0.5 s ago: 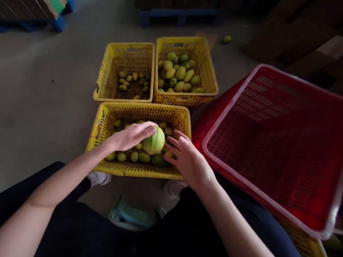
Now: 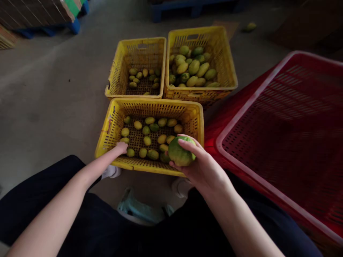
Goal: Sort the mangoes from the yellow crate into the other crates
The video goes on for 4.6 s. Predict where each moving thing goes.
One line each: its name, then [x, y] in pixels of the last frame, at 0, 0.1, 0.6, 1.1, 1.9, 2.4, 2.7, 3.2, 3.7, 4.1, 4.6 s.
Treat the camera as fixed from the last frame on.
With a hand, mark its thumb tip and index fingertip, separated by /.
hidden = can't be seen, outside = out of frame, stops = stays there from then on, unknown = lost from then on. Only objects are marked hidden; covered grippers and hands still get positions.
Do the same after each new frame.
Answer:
bumpy green mango: [182, 151] [185, 150] [182, 141] [158, 137] [175, 137] [169, 130] [149, 122] [112, 113] [119, 122] [123, 110] [125, 124]
wrinkled yellow mango: hidden hidden [129, 149] [106, 137] [128, 136] [126, 126] [135, 132] [147, 133] [151, 126] [155, 124] [164, 139]
right hand: [178, 139]/[180, 137] [182, 136]/[185, 134] [178, 128]/[180, 128] [142, 149]/[159, 116] [156, 152]/[188, 120] [184, 119]/[175, 109] [133, 134]/[140, 114] [142, 140]/[153, 114] [132, 141]/[159, 107] [154, 127]/[160, 112] [187, 116]/[161, 111]

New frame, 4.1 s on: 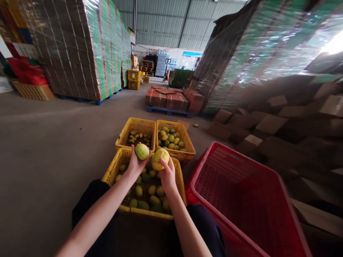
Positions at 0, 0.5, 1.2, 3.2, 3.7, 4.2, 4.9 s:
bumpy green mango: [142, 151] [145, 157] [148, 156] [118, 185] hidden hidden hidden
wrinkled yellow mango: [160, 159] [164, 167] [162, 163] [157, 169] hidden hidden hidden
left hand: [135, 143]/[140, 143] [140, 144]/[146, 149] [143, 148]/[150, 150] [115, 191]/[122, 188] [115, 196]/[118, 197] [119, 203]/[119, 201] [121, 191]/[122, 186]
right hand: [161, 159]/[162, 155] [173, 156]/[163, 154] [169, 155]/[160, 154] [159, 162]/[158, 163] [175, 165]/[173, 162] [163, 173]/[163, 171] [143, 180]/[143, 175]

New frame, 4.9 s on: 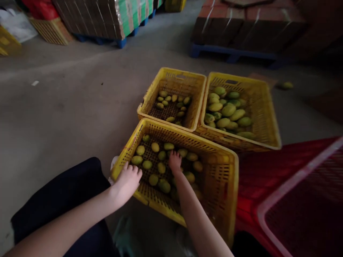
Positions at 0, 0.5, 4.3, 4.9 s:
large green-yellow mango: hidden hidden [306, 213] [270, 197]
bumpy yellow-green mango: hidden hidden [190, 203] [197, 190]
left hand: [138, 181]/[141, 172] [138, 181]/[138, 174] [202, 203]/[195, 196] [200, 185]/[206, 181]

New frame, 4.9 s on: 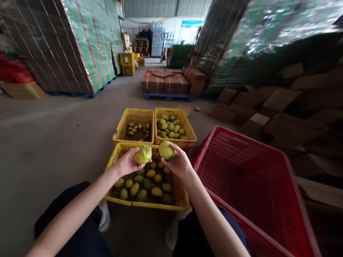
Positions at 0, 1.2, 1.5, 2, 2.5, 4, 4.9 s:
large green-yellow mango: [167, 150] [161, 145] [160, 145] [157, 147] [153, 146] [153, 155] [157, 160]
bumpy yellow-green mango: [143, 155] [142, 144] [141, 145] [140, 141] [137, 144] [138, 156] [137, 158]
left hand: [141, 149]/[148, 153] [146, 154]/[143, 135] [145, 156]/[142, 136] [137, 139]/[139, 138] [134, 135]/[138, 137] [134, 146]/[137, 147] [136, 146]/[138, 149]
right hand: [168, 144]/[165, 145] [152, 153]/[168, 137] [150, 153]/[166, 137] [160, 143]/[156, 142] [157, 143]/[155, 141] [160, 144]/[155, 148] [164, 146]/[155, 150]

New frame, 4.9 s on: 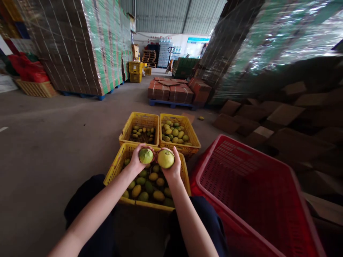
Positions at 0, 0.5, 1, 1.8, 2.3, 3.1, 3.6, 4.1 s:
large green-yellow mango: [166, 158] [167, 153] [207, 166] [162, 193] [185, 146] hidden hidden hidden
bumpy yellow-green mango: [146, 156] [147, 149] [155, 165] hidden hidden hidden hidden hidden
left hand: [146, 145]/[148, 147] [147, 144]/[152, 144] [140, 148]/[145, 151] [132, 188]/[137, 189] [126, 192]/[129, 190] [119, 194]/[119, 196] [129, 189]/[130, 190] [130, 174]/[131, 172]
right hand: [172, 146]/[164, 149] [179, 147]/[170, 146] [215, 160]/[207, 157] [161, 179]/[161, 184] [184, 154]/[181, 153] [183, 170]/[182, 167] [172, 169]/[169, 169] [170, 170]/[172, 172]

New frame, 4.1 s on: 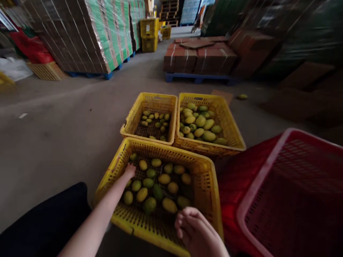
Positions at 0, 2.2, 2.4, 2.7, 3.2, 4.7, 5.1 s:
smooth pale yellow mango: hidden [236, 209] [227, 210] [220, 213] [256, 227] [246, 220] [234, 207]
left hand: [132, 174]/[134, 171] [135, 185]/[131, 179] [138, 182]/[135, 179] [143, 182]/[140, 178] [157, 197]/[160, 192] [147, 179]/[150, 171] unknown
right hand: [184, 214]/[187, 213] [247, 191]/[237, 191] [243, 191]/[226, 188] [234, 195]/[220, 192] [275, 208]/[257, 205] [257, 202]/[243, 200] [246, 193]/[226, 186]

